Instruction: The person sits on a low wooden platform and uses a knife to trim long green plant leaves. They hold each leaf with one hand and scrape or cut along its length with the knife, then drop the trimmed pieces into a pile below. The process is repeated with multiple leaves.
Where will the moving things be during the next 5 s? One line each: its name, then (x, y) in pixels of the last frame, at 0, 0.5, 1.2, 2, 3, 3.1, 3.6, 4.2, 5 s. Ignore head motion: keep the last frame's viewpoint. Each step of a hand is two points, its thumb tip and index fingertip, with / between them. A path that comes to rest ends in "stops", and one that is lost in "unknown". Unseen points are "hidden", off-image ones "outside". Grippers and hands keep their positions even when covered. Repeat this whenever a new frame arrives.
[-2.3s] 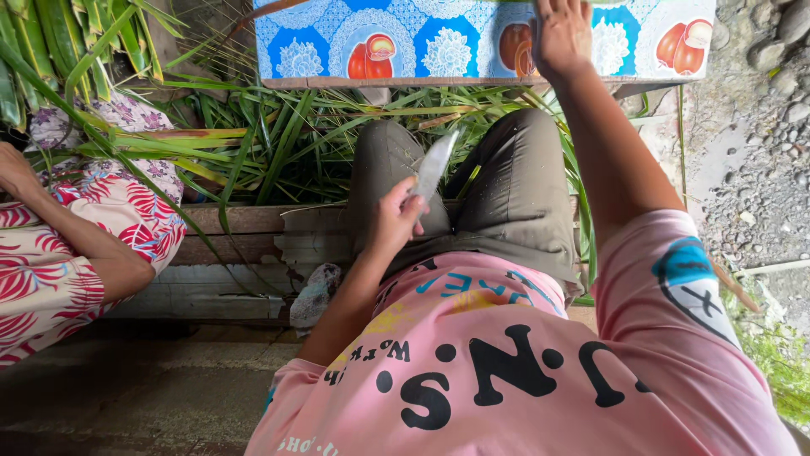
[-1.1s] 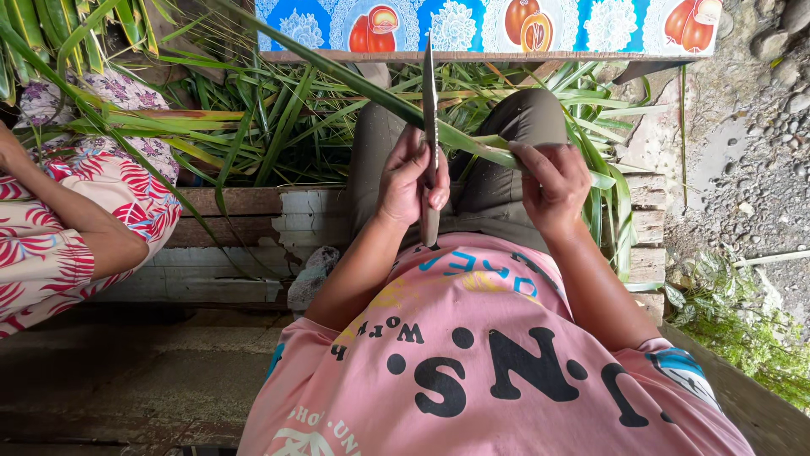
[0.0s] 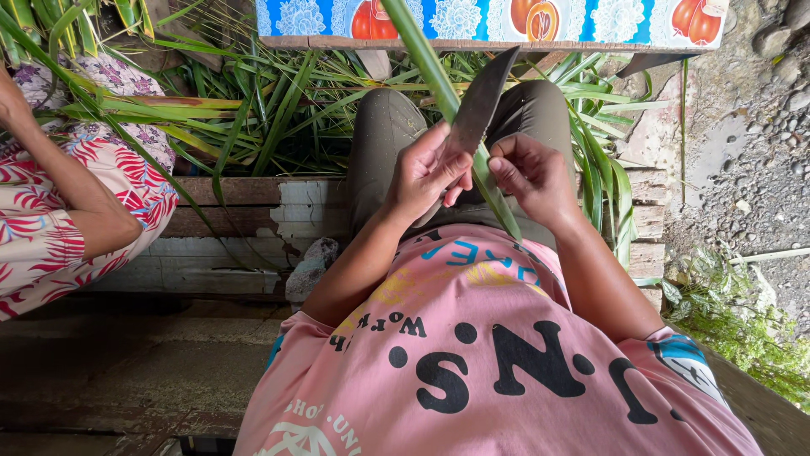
serrated knife: (468, 130) (450, 120) (460, 117) (469, 159) (497, 126) (483, 112) (476, 62) (399, 70) (473, 123)
long green palm leaf with thin midrib: (437, 82) (474, 76) (432, 65) (522, 74) (459, 93) (453, 88) (460, 68) (451, 109) (467, 116)
left hand: (467, 159)/(464, 117) (480, 157)/(460, 125) (474, 154)/(455, 131) (455, 168)/(445, 181) (477, 147)/(488, 117) (464, 130)/(475, 101) (463, 100)/(464, 65) (400, 73)/(387, 36) (470, 138)/(458, 108)
right hand: (493, 161)/(492, 165) (484, 143)/(487, 144) (503, 139)/(493, 157) (551, 113)/(532, 129) (505, 137)/(496, 156) (505, 146)/(499, 167) (503, 110)/(493, 111) (512, 166)/(509, 176) (585, 134)/(578, 125)

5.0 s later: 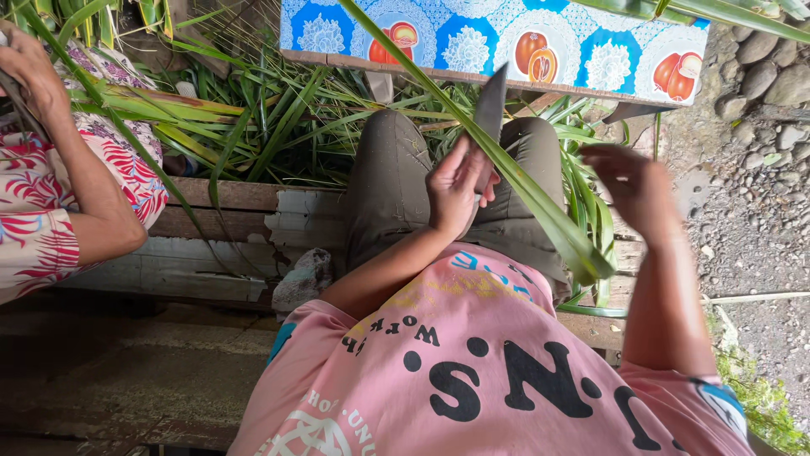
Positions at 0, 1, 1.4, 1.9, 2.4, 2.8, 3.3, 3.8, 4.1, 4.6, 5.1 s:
serrated knife: (483, 142) (483, 142) (438, 122) (457, 136) (432, 123) (388, 112) (511, 155) (336, 98) (440, 145) (490, 173) (440, 141)
long green palm leaf with thin midrib: (478, 134) (480, 142) (470, 150) (476, 161) (465, 151) (598, 112) (523, 115) (434, 117) (422, 107) (464, 133) (453, 140)
left hand: (480, 155)/(471, 126) (475, 157)/(468, 127) (437, 133)/(426, 104) (452, 145)/(439, 117) (431, 129)/(415, 102) (387, 116)/(373, 90) (493, 166)/(491, 111) (332, 101)/(315, 63) (434, 147)/(424, 107) (484, 177)/(485, 135) (436, 144)/(438, 116)
right hand: (585, 161)/(578, 153) (495, 161)/(482, 158) (509, 173)/(506, 176) (477, 153)/(474, 158) (487, 178)/(487, 192) (609, 143)/(599, 153) (570, 131)/(564, 136) (555, 167)/(546, 170) (519, 161)/(515, 167) (510, 168)/(503, 179) (497, 174)/(492, 179)

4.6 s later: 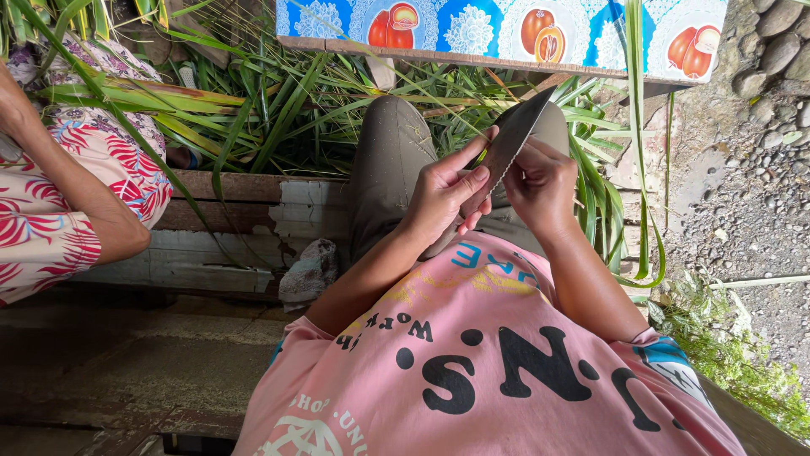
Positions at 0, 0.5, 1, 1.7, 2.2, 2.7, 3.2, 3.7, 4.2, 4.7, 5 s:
serrated knife: (494, 165) (441, 133) (437, 131) (428, 126) (456, 142) (438, 133) (448, 142) (438, 141) (434, 136) (449, 139) (463, 151)
long green palm leaf with thin midrib: (466, 124) (455, 131) (455, 125) (445, 131) (437, 117) (447, 128) (464, 116) (453, 126) (452, 127) (461, 131) (461, 128)
left hand: (487, 170)/(488, 125) (437, 137)/(439, 108) (436, 141)/(431, 104) (426, 138)/(415, 100) (450, 151)/(443, 114) (434, 142)/(429, 103) (437, 148)/(421, 99) (435, 146)/(419, 100) (430, 143)/(429, 102) (441, 148)/(441, 112) (452, 158)/(453, 119)
right hand: (514, 159)/(507, 171) (500, 166)/(495, 171) (500, 166)/(497, 171) (488, 167)/(484, 170) (474, 140)/(471, 151) (476, 150)/(472, 154) (501, 144)/(501, 146) (496, 152)/(494, 156) (501, 165)/(498, 169) (507, 164)/(503, 161) (501, 156)/(497, 154)

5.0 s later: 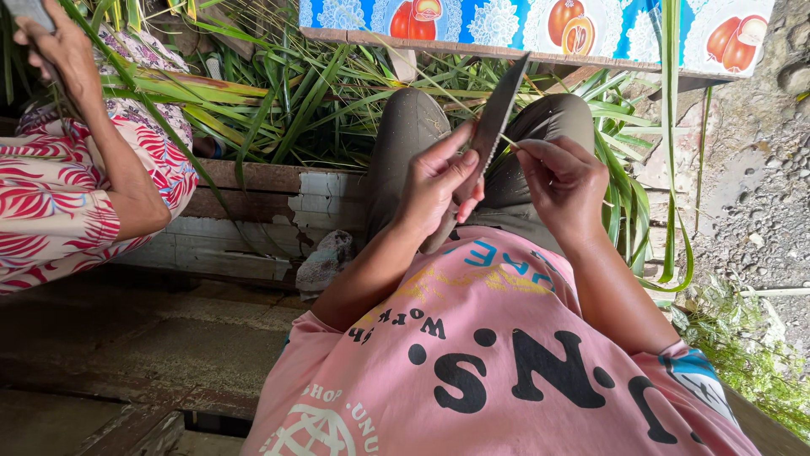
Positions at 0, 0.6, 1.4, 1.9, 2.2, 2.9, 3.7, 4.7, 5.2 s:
serrated knife: (482, 146) (451, 124) (492, 152) (465, 127) (445, 115) (440, 100) (427, 87) (508, 145) (463, 112)
long green palm leaf with thin midrib: (481, 123) (464, 118) (464, 105) (457, 112) (454, 121) (452, 114) (445, 97) (476, 107) (490, 111)
left hand: (471, 153)/(473, 113) (447, 134)/(445, 96) (481, 160)/(484, 122) (455, 139)/(457, 105) (441, 132)/(439, 97) (433, 120)/(431, 83) (424, 102)/(434, 79) (489, 158)/(508, 108) (455, 117)/(460, 82)
right hand: (521, 152)/(517, 149) (517, 161)/(512, 162) (513, 159)/(502, 168) (526, 190)/(518, 201) (521, 192)/(513, 196) (520, 193)/(515, 205) (520, 177)/(513, 187) unknown

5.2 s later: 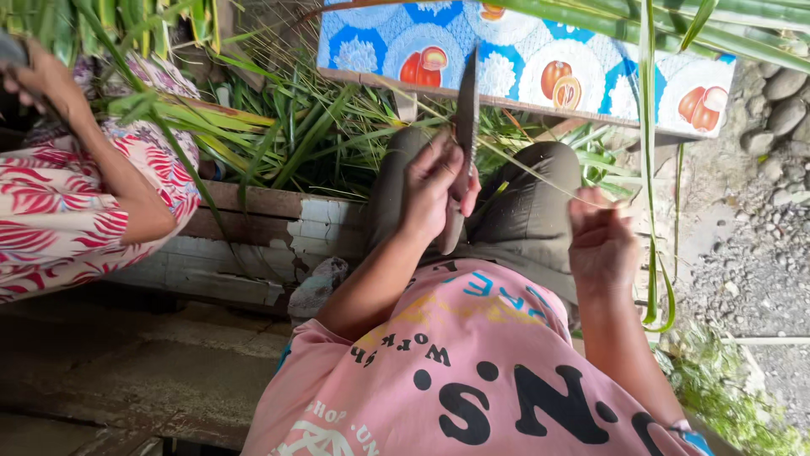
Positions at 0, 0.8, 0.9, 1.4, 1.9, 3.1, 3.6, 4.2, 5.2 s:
serrated knife: (463, 146) (503, 190) (502, 192) (506, 194) (491, 177) (517, 212) (473, 169) (474, 171) (429, 180)
long green palm leaf with thin midrib: (487, 147) (478, 112) (473, 126) (473, 128) (469, 132) (479, 147) (469, 151) (471, 156) (468, 135)
left hand: (456, 150)/(461, 120) (491, 200)/(500, 162) (488, 199)/(497, 162) (493, 206)/(503, 172) (481, 190)/(487, 158) (505, 218)/(514, 183) (470, 178)/(472, 148) (470, 178)/(470, 149) (448, 195)/(442, 171)
right hand: (614, 206)/(606, 214) (508, 181)/(506, 199) (505, 186)/(504, 202) (509, 191)/(507, 213) (505, 194)/(499, 201) (517, 209)/(515, 221) (514, 222)/(508, 224) (510, 215)/(506, 218) (470, 158)/(464, 168)

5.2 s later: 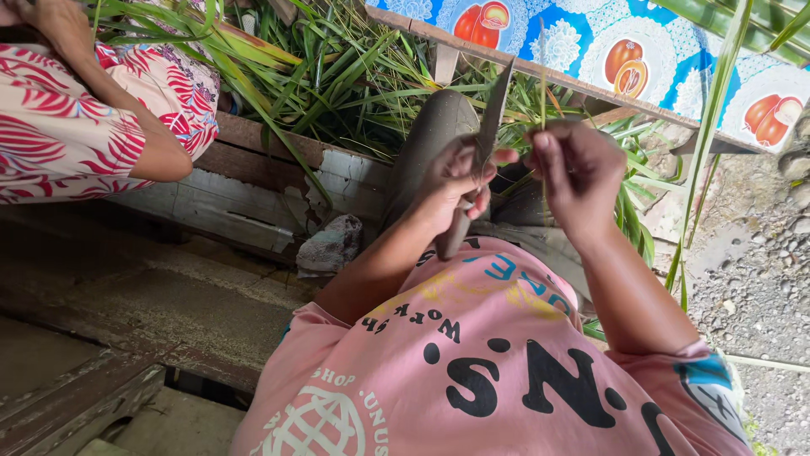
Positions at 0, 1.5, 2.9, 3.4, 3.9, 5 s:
serrated knife: (482, 152) (383, 145) (461, 156) (481, 156) (497, 89) (539, 101)
long green palm leaf with thin midrib: (543, 108) (406, 90) hidden hidden hidden hidden
long green palm leaf: hidden hidden hidden (681, 104) (622, 76) (587, 73)
left hand: (500, 171)/(496, 145) (406, 143)/(389, 141) (475, 165)/(467, 156) (495, 163)/(487, 158) (509, 87)/(507, 80) (536, 125)/(536, 97)
right hand: (540, 134)/(530, 144) (416, 107)/(421, 105) unknown

